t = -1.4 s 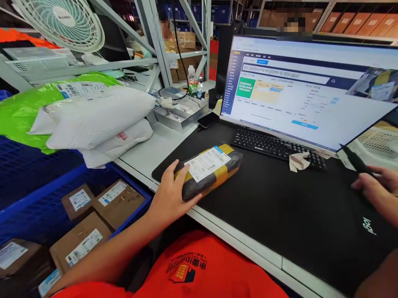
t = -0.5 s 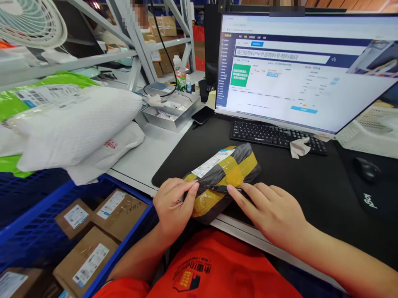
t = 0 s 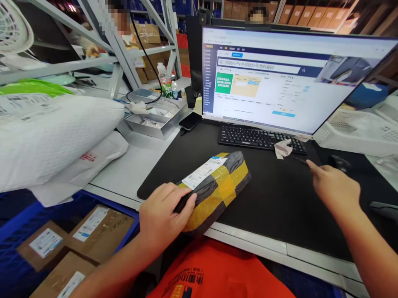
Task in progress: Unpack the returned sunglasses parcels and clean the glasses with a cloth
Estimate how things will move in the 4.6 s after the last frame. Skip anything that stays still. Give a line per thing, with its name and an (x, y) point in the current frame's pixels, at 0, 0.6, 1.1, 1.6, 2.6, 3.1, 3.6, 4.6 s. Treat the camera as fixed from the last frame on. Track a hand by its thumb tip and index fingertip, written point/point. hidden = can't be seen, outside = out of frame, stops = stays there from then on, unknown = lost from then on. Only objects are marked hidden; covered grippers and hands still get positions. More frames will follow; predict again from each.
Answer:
black plastic mailer with yellow tape: (213, 189) (215, 194) (215, 194) (223, 187) (220, 187) (228, 196) (230, 193) (225, 214)
black utility knife: (302, 161) (318, 179) stops
bubble wrap sleeve with yellow tape: hidden hidden (210, 196) (212, 202) (216, 215) (214, 226) (208, 212) (250, 192)
blue sunglasses box: hidden hidden hidden hidden (216, 217) (214, 226) (208, 212) (250, 192)
left hand: (194, 193)/(191, 191) (209, 181)/(204, 187) (206, 181)/(201, 188) (224, 222)/(223, 199) (210, 267)/(189, 243) (236, 217)/(230, 209) (231, 168)/(230, 171) (251, 197)/(246, 177)
right hand: (316, 170)/(309, 162) (242, 197)/(232, 189) (213, 215)/(225, 205) (227, 209)/(229, 207) (220, 242)/(238, 237) (215, 234)/(225, 237) (206, 231)/(220, 234) (229, 223)/(233, 232)

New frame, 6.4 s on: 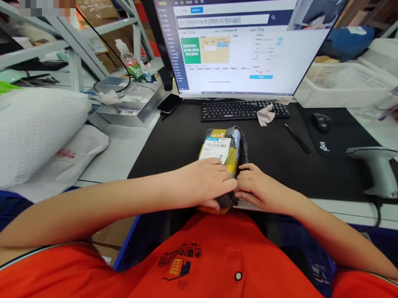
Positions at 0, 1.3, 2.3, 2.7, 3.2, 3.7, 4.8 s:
black plastic mailer with yellow tape: (221, 161) (237, 154) (234, 149) (235, 149) (232, 148) (232, 147) (207, 160)
black utility knife: (297, 138) (295, 133) (283, 163) (304, 148) (298, 165) stops
bubble wrap sleeve with yellow tape: (234, 145) hidden hidden hidden hidden (256, 161) (237, 158)
left hand: (221, 210)/(227, 195) (260, 174)/(249, 169) (272, 158)/(251, 166) (268, 160)/(247, 167) (265, 178)/(243, 172) (253, 173)/(233, 171) (211, 175)/(198, 172)
right hand: (236, 197)/(237, 201) (292, 135)/(296, 133) (318, 172)/(304, 158) (309, 154)/(307, 148) (250, 181)/(257, 174) (252, 190)/(264, 186) (267, 173)/(265, 184)

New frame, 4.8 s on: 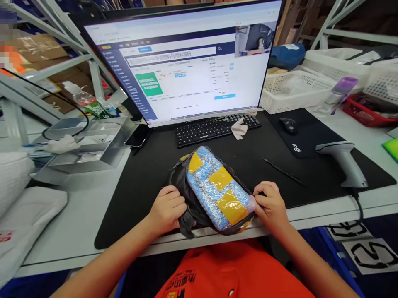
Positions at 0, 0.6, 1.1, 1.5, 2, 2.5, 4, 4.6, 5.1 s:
black plastic mailer with yellow tape: (187, 199) (190, 203) (186, 193) (189, 191) (172, 224) (165, 210) (107, 190) stops
bubble wrap sleeve with yellow tape: (218, 189) (217, 193) (206, 180) (206, 181) (209, 194) (197, 200) (214, 196) (218, 194) (220, 173)
blue sunglasses box: (218, 189) (217, 193) (206, 180) (206, 181) (209, 194) (197, 200) (214, 196) (218, 194) (220, 173)
left hand: (195, 215)/(179, 215) (185, 215)/(182, 204) (182, 165)/(187, 158) (184, 166)/(184, 164) (165, 168)/(172, 167) (154, 192)/(159, 176) (16, 197)/(26, 203) (219, 219)/(211, 181) (196, 177)/(210, 149)
right hand: (252, 195)/(254, 208) (258, 193)/(262, 202) (201, 206)/(199, 179) (214, 202)/(214, 173) (236, 218)/(227, 187) (199, 208)/(200, 164) (221, 211)/(245, 186) (228, 208)/(232, 177) (287, 177)/(286, 173)

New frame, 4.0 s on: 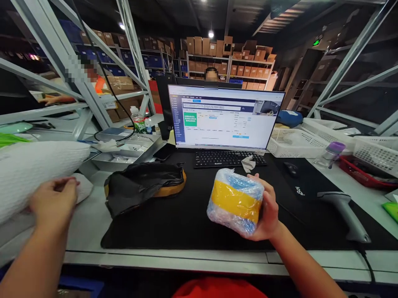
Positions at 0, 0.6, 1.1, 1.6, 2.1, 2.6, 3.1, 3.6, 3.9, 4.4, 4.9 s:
black utility knife: (291, 217) (291, 217) (282, 205) (307, 195) (297, 200) (310, 191) hidden hidden hidden hidden hidden
bubble wrap sleeve with yellow tape: (235, 202) (238, 201) (242, 184) (259, 186) (267, 193) (258, 185) (254, 181) (252, 184) (229, 187) (248, 193) (266, 204)
blue sunglasses box: (235, 202) (238, 201) (242, 184) (259, 186) (267, 193) (258, 187) (254, 182) (252, 186) (228, 196) (247, 197) (256, 204)
left hand: (88, 174)/(87, 182) (238, 221)/(235, 190) (224, 185)/(238, 167) (248, 183)/(257, 173) (254, 184)/(259, 179) (244, 158)/(241, 159) (234, 153)/(234, 154) (219, 165)/(216, 172) (213, 163)/(211, 165) (240, 208)/(235, 180) (229, 211)/(236, 175)
right hand: (234, 223)/(262, 192) (241, 221)/(251, 189) (292, 215)/(291, 212) (324, 207)/(313, 191) (348, 212)/(314, 198) (317, 199)/(308, 190) (279, 191)/(282, 162) (283, 189)/(282, 194) (251, 183)/(249, 193) (270, 200)/(256, 203) (304, 226)/(302, 239)

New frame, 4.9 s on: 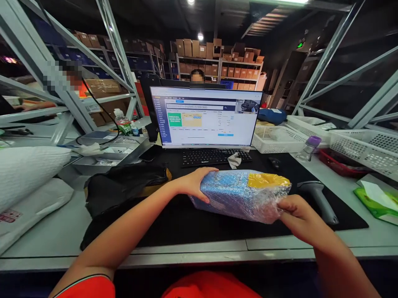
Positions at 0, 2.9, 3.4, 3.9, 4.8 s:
black plastic mailer with yellow tape: (124, 190) (124, 190) (124, 190) (124, 190) (153, 174)
bubble wrap sleeve with yellow tape: (241, 195) (221, 203) (180, 194) (104, 156) (123, 172)
blue sunglasses box: (233, 195) (226, 207) (240, 208) (242, 181) (225, 191)
small white paper slip: hidden (226, 220) (238, 217) (239, 184) (218, 205)
left hand: (210, 205)/(218, 171) (179, 181)/(179, 180) (132, 175)/(134, 176) (86, 174)/(52, 178) (153, 184)/(147, 167)

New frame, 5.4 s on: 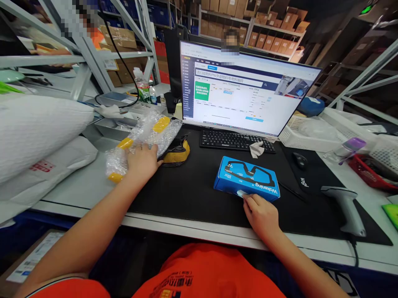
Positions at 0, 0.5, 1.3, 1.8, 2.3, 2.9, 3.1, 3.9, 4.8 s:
black plastic mailer with yellow tape: (174, 151) (183, 149) (179, 152) (179, 152) (180, 150) (151, 153) (154, 152) (152, 154) (152, 154)
black utility knife: (292, 191) (292, 191) (292, 191) (292, 191) (292, 191) (292, 191) (292, 191) (289, 168) (291, 158)
bubble wrap sleeve with yellow tape: (143, 142) (143, 145) (143, 145) (143, 145) (143, 145) (120, 140) (120, 141) (144, 134) (144, 134)
blue sunglasses box: (247, 179) (247, 179) (247, 179) (247, 179) (247, 179) (247, 179) (247, 179) (245, 179) (232, 170)
small white paper slip: (243, 195) (255, 200) (182, 142) hidden hidden hidden hidden hidden hidden
left hand: (161, 160)/(155, 148) (183, 162)/(180, 149) (177, 147)/(179, 147) (181, 157)/(176, 150) (179, 158)/(170, 153) (140, 153)/(140, 157) (148, 159)/(142, 142) (227, 188)/(226, 158) (207, 173)/(211, 171)
right hand: (247, 199)/(243, 198) (257, 201)/(254, 205) (233, 211)/(226, 208) (230, 215)/(223, 214) (230, 215)/(225, 213) (230, 212)/(225, 211) (245, 213)/(238, 208) (289, 177)/(289, 175) (249, 184)/(246, 149)

